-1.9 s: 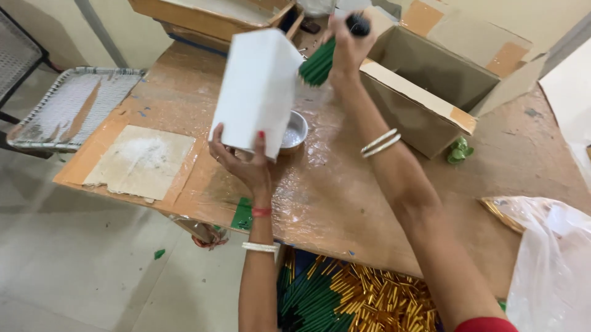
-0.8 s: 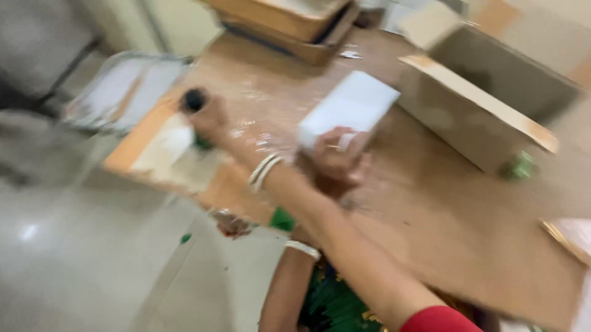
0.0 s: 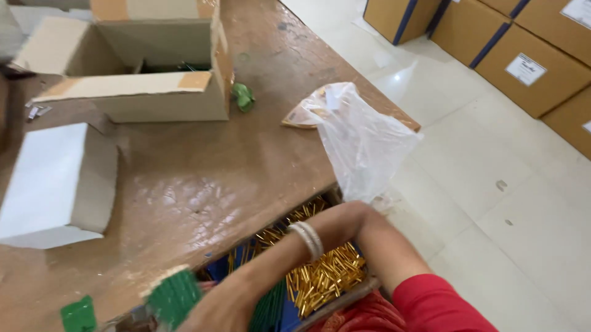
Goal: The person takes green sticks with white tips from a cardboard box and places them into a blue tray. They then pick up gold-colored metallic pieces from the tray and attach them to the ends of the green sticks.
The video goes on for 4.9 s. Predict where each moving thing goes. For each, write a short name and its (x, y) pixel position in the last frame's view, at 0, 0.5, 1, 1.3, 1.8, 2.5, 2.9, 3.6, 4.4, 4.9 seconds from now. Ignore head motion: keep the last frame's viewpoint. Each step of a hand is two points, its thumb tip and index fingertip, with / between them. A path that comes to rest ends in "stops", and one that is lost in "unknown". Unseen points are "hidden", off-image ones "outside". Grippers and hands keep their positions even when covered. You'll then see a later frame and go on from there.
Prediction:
bundle of green sticks: (161, 320) (265, 293) (247, 310) (286, 317) (272, 312) (335, 305) (278, 318) outside outside outside
blue tray with cardboard rim: (282, 272) (282, 272) (288, 273) (294, 277) (291, 294) stops
left hand: (184, 295)/(183, 290) (271, 313)/(275, 303) (255, 297)/(250, 291) (293, 308)/(291, 303) (287, 304)/(282, 301) (340, 311)/(319, 307) (293, 316)/(294, 310) outside/(300, 320) (277, 330)/(266, 326) (296, 326)/(288, 317)

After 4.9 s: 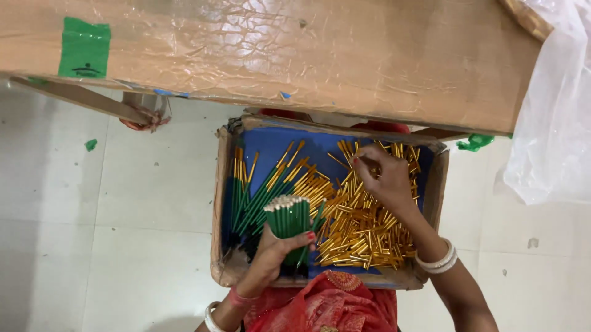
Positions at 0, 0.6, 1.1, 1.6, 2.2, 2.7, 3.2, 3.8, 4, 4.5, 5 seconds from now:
bundle of green sticks: (290, 227) (288, 231) (289, 231) (280, 233) (276, 220) (286, 233) (293, 231) (268, 226) (265, 231) (278, 222) (296, 224)
gold metal brush tip: hidden hidden hidden hidden hidden (340, 185) (330, 200) hidden hidden hidden hidden
left hand: (313, 237)/(307, 221) (309, 237)/(309, 227) (305, 242)/(305, 235) (284, 239)/(279, 215) (299, 228)/(295, 220) (305, 239)/(308, 231) (305, 240)/(300, 227) (269, 235)/(263, 208) (276, 233)/(270, 209) (305, 237)/(296, 216) (315, 247)/(310, 227)
right hand: (355, 164)/(357, 160) (350, 189)/(349, 181) (344, 194)/(345, 187) (325, 186)/(321, 179) (329, 179)/(327, 170) (341, 185)/(335, 181) (329, 197)/(328, 196) (339, 177)/(337, 170) (337, 170)/(339, 164) (343, 166)/(344, 158) (355, 161)/(348, 158)

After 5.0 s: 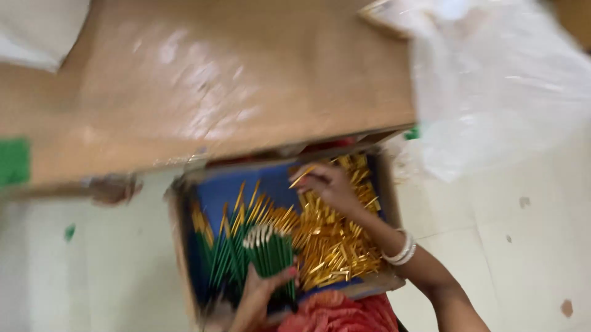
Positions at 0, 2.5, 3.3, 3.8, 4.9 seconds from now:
bundle of green sticks: (271, 255) (286, 254) (266, 236) (261, 234) (231, 245)
left hand: (293, 272)/(285, 254) (312, 271)/(301, 250) (288, 252)/(285, 234) (284, 250)/(276, 237) (260, 253)/(254, 239)
right hand: (301, 181)/(294, 181) (311, 195)/(306, 184) (320, 196)/(319, 188) (315, 192)/(314, 189) (299, 184)/(299, 177)

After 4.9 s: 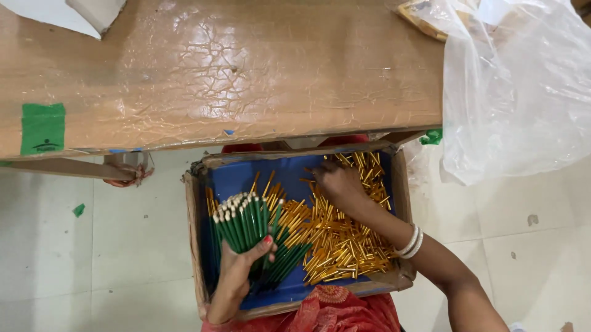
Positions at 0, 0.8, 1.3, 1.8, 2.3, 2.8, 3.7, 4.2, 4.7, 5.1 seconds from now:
bundle of green sticks: (244, 228) (269, 227) (272, 228) (253, 239) (309, 255) (279, 236) (278, 237) (255, 240) (260, 239) (260, 239)
gold metal brush tip: hidden hidden hidden hidden (321, 174) (335, 184) (332, 203) hidden hidden hidden
left hand: (271, 239)/(267, 225) (293, 244)/(291, 236) (290, 245)/(292, 238) (261, 237)/(253, 219) (326, 277)/(323, 262) (300, 255)/(294, 244) (295, 256)/(296, 242) (247, 258)/(244, 233) (282, 253)/(282, 244) (283, 256)/(286, 251)
right hand: (316, 178)/(316, 170) (326, 191)/(321, 190) (329, 198)/(326, 197) (319, 187)/(318, 175) (331, 183)/(327, 176) (336, 188)/(331, 187) (333, 198)/(331, 199) (311, 193)/(309, 187) (323, 190)/(318, 192) (329, 199)/(321, 203)

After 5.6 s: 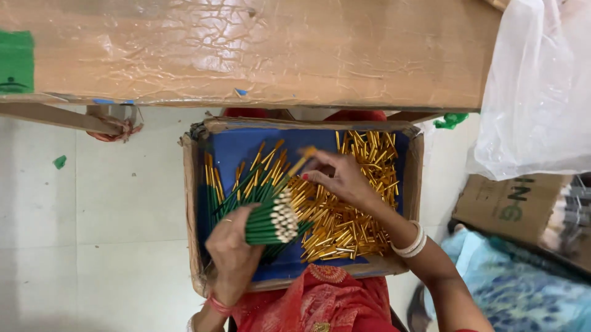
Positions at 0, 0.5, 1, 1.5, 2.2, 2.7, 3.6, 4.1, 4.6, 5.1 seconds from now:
bundle of green sticks: (269, 222) (257, 211) (276, 217) (278, 214) (249, 210) (251, 205) (278, 222) (289, 229) (251, 218) (271, 224)
gold metal brush tip: hidden (330, 183) (345, 181) (342, 185) hidden hidden hidden hidden hidden hidden
gold metal brush tip: hidden hidden hidden hidden hidden hidden (340, 186) (325, 191) hidden hidden
left hand: (270, 216)/(259, 205) (285, 227)/(282, 216) (300, 233)/(299, 232) (298, 234)/(298, 232) (241, 227)/(235, 204) (250, 225)/(242, 200) (301, 243)/(301, 229) (282, 242)/(286, 218) (247, 234)/(245, 212) (295, 240)/(294, 227)
right hand: (308, 170)/(300, 164) (354, 183)/(341, 175) (352, 176)/(344, 173) (345, 180)/(341, 180) (338, 190)/(324, 182) (349, 176)/(346, 168) (345, 181)/(337, 182) (327, 186)/(323, 186) (343, 173)/(337, 177) (334, 168)/(331, 166)

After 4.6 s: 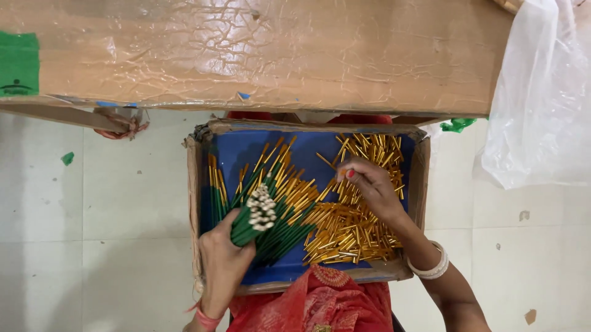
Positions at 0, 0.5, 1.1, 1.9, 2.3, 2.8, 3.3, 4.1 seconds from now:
bundle of green sticks: (253, 217) (273, 224) (282, 232) (274, 215) (270, 220) (273, 218) (268, 226) (263, 215)
gold metal brush tip: hidden (335, 173) (328, 185) hidden hidden hidden hidden hidden
gold metal brush tip: hidden hidden hidden hidden hidden hidden (319, 158) (327, 183)
left hand: (248, 233)/(248, 211) (296, 240)/(296, 227) (279, 242)/(280, 217) (297, 230)/(299, 217) (295, 232)/(299, 220) (294, 232)/(301, 221) (264, 230)/(261, 208) (291, 229)/(293, 222)
right hand: (346, 173)/(340, 177) (337, 168)/(335, 166) (329, 179)/(331, 179) (332, 195)/(328, 183) (342, 182)/(336, 183) (336, 189)/(329, 191) (319, 168)/(320, 158) (329, 179)/(320, 184)

